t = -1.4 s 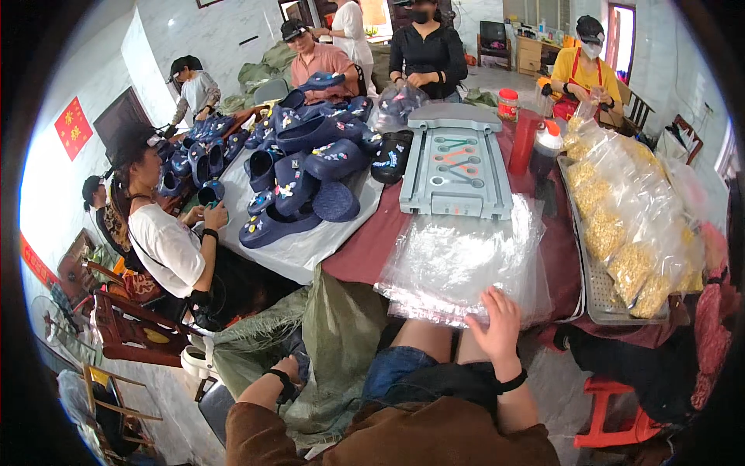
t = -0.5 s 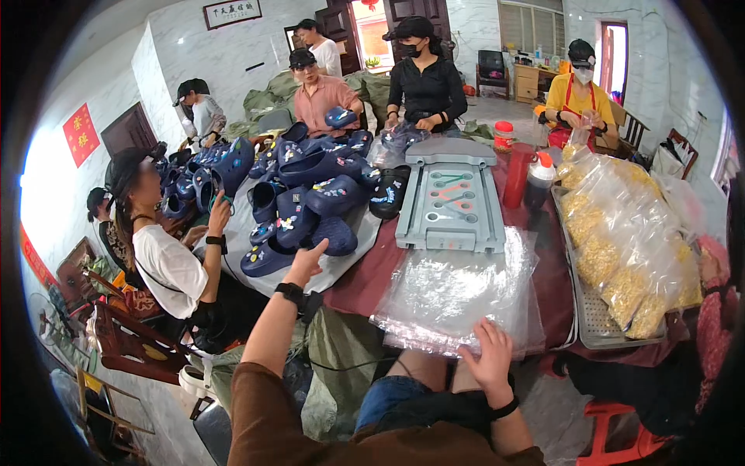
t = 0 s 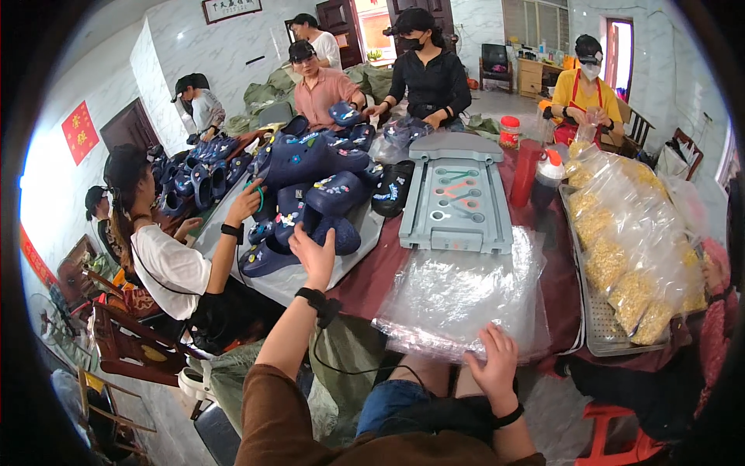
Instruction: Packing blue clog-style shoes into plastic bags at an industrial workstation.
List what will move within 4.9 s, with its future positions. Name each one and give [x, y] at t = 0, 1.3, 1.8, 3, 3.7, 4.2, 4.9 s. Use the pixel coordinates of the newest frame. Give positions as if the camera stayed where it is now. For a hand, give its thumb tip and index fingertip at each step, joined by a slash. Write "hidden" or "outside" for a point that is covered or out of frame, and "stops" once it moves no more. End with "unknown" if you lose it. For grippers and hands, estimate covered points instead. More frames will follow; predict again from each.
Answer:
navy clog with pink flower charm: [293, 217] [425, 259] [467, 303] [429, 311] [429, 308] [443, 311] [443, 305]
navy clog with small charms: [338, 192] [338, 192] [371, 217] [471, 255] [472, 268] [489, 300] [492, 298]
left hand: [332, 231]/[295, 224] [361, 268]/[366, 253] [397, 239]/[388, 247] [433, 237]/[433, 233] [430, 318]/[381, 282] [428, 310]/[431, 278] [424, 320]/[411, 295]
right hand: [468, 355]/[483, 333] [476, 349]/[494, 322] [502, 338]/[516, 321] [468, 328]/[484, 313] [505, 300]/[506, 286] [468, 347]/[478, 339] [471, 340]/[477, 327]

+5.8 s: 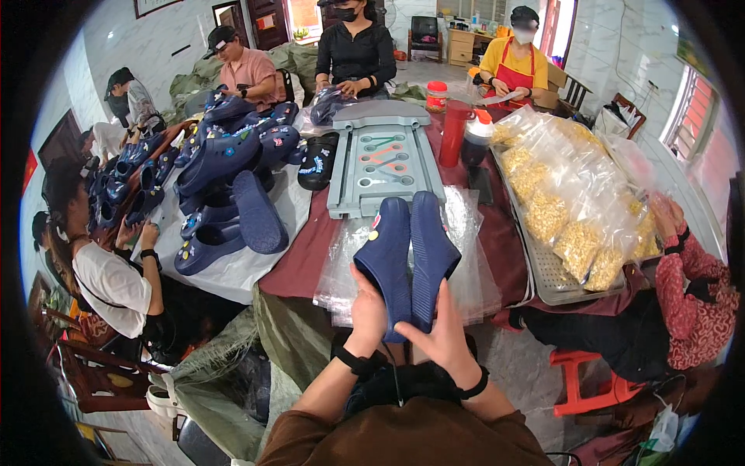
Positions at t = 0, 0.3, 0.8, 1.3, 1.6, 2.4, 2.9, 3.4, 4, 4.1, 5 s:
navy clog with pink flower charm: [385, 263] [392, 261] [401, 260] [439, 251] [486, 260] [486, 268] [487, 268] [496, 267] [432, 358] [433, 348] [432, 315]
navy clog with small charms: [432, 256] [435, 254] [434, 247] [464, 236] [509, 247] [511, 253] [510, 251] [519, 242] [440, 305] [444, 301] [457, 281]
clear plastic bag: [405, 268] [405, 268] [405, 268] [405, 268] [401, 268] [403, 273] [399, 284] [383, 232] [390, 224] [389, 221] [385, 207]
left hand: [382, 290]/[347, 265] [397, 301]/[360, 274] [415, 317]/[419, 290] [395, 305]/[403, 285] [381, 308]/[385, 272] [385, 284]/[389, 270] [366, 310]/[374, 295] [390, 265]/[393, 256] [383, 246]/[392, 245] [380, 247]/[389, 249] [423, 275]/[428, 259]
right hand: [404, 320]/[439, 277] [398, 335]/[446, 277] [435, 314]/[472, 269] [477, 293]/[497, 263] [518, 309]/[529, 286] [517, 318]/[529, 294] [517, 318]/[528, 295] [527, 322]/[542, 295] [513, 370]/[508, 322] [506, 368]/[508, 320] [478, 349]/[495, 310]

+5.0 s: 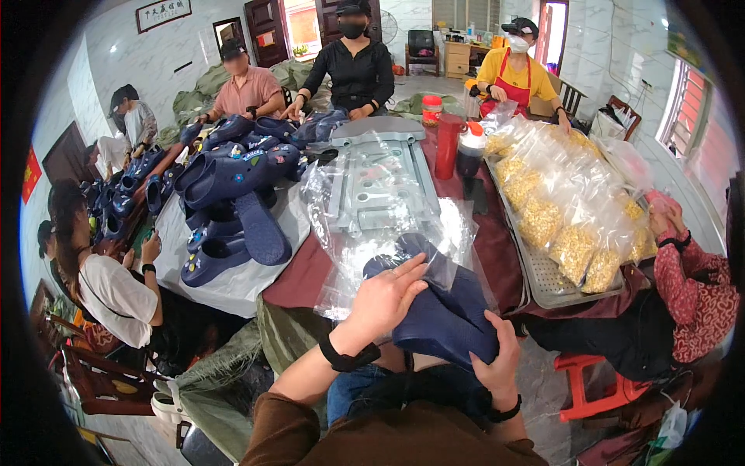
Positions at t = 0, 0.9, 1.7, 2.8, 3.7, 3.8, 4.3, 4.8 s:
navy clog with pink flower charm: [428, 320] [415, 318] [412, 303] [348, 273] [348, 266] [349, 263] [350, 267] [362, 266]
navy clog with small charms: [452, 288] [441, 285] [440, 281] [381, 260] [386, 260] [387, 259] [388, 267] [399, 264]
clear plastic bag: [372, 216] [376, 227] [401, 270] [363, 268] [367, 266] [369, 264] [372, 269] [380, 266]
left hand: [417, 282]/[422, 266] [427, 294]/[431, 274] [386, 308]/[353, 274] [359, 317]/[374, 322] [385, 339]/[361, 299] [373, 339]/[363, 300] [401, 351]/[356, 299] [389, 336]/[358, 297]
right hand: [475, 352]/[489, 314] [461, 354]/[477, 318] [457, 349]/[474, 316] [381, 345]/[402, 291] [423, 325]/[426, 305] [430, 311]/[451, 286] [432, 300]/[425, 294] [401, 340]/[419, 298]

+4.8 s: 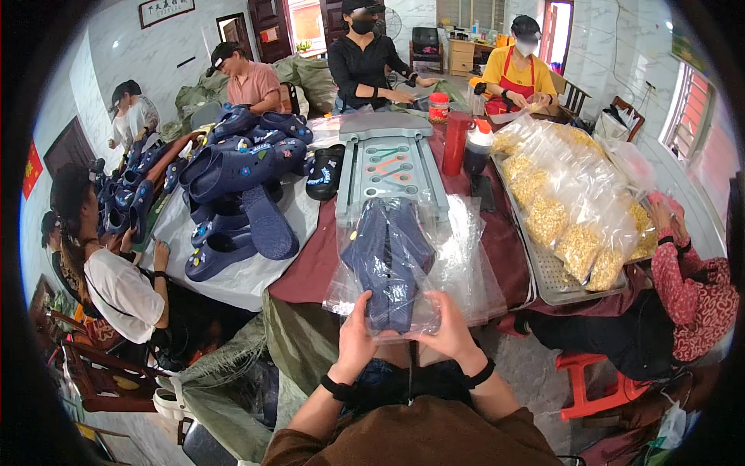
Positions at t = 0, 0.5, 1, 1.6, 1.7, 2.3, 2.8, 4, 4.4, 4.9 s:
navy clog with small charms: [409, 259] [418, 255] [421, 255] [408, 251] [409, 251] [424, 256] [417, 259] [415, 257] [411, 261] [399, 266]
left hand: [398, 331]/[368, 291] [389, 331]/[371, 294] [351, 335]/[348, 307] [400, 340]/[369, 302] [404, 338]/[377, 301] [376, 326]/[371, 303] [398, 340]/[351, 291] [409, 335]/[363, 292] [393, 327]/[355, 289] [364, 317]/[337, 283]
right hand: [409, 335]/[428, 293] [418, 328]/[437, 296] [430, 326]/[436, 303] [435, 324]/[441, 300] [435, 324]/[441, 300] [422, 332]/[423, 320] [447, 311]/[460, 277] [392, 327]/[400, 312] [389, 351]/[394, 316] [430, 319]/[438, 291]

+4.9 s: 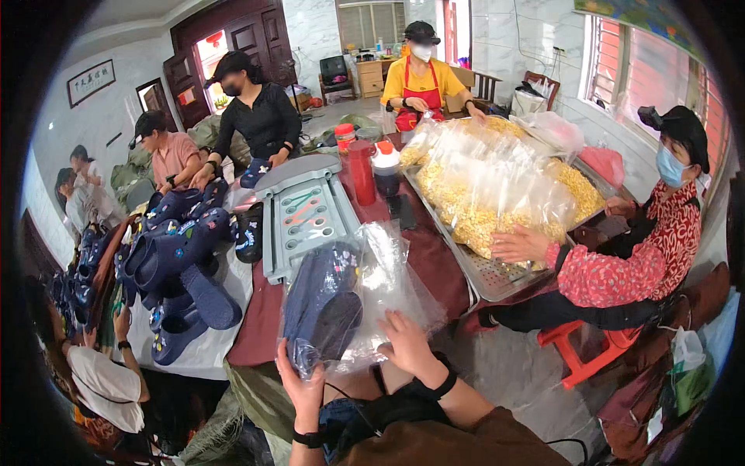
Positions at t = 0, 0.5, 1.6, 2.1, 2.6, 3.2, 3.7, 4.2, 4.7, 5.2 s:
navy clog with pink flower charm: [306, 303] [296, 313] [229, 447] [227, 439] [245, 448] hidden hidden hidden hidden hidden
navy clog with small charms: [333, 309] [309, 312] [239, 450] [239, 439] [256, 445] hidden hidden hidden hidden hidden
clear plastic bag: [321, 306] [304, 315] [233, 449] [234, 440] [250, 447] hidden hidden hidden hidden hidden
navy clog with white and yellow charms: hidden hidden hidden hidden hidden [166, 241] [166, 241] [171, 244] [199, 258] [293, 292]
navy clog with blue lettering charm: [171, 250] [171, 250] [171, 250] [171, 250] [171, 250] [171, 250] [178, 250] [194, 256] [237, 254] [337, 271]
left hand: [316, 364]/[282, 339] [279, 374]/[260, 352] [213, 452]/[193, 443] [250, 455]/[214, 444] outside [235, 356]/[216, 341] [150, 268]/[133, 263] [160, 272]/[157, 264] [219, 274]/[209, 281] [320, 288]/[308, 291]

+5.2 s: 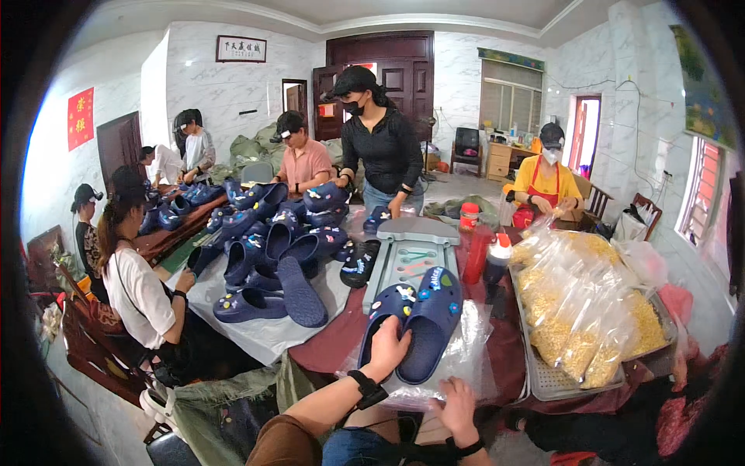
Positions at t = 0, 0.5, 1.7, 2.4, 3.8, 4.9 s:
navy clog with white and yellow charms: [387, 324] [399, 325] [412, 335] [410, 334] [443, 361] [477, 366]
navy clog with blue lettering charm: [430, 324] [439, 331] [445, 334] [445, 332] [471, 345] [499, 346]
left hand: [410, 331]/[399, 329] [422, 367]/[401, 341] [415, 380]/[412, 377] [423, 406]/[419, 389] [398, 407]/[400, 391] [401, 381]/[407, 375]
right hand: [431, 401]/[443, 383] [439, 397]/[450, 379] [440, 383]/[441, 360] [406, 377]/[453, 339] [475, 399]/[497, 374] [499, 414]/[510, 392]

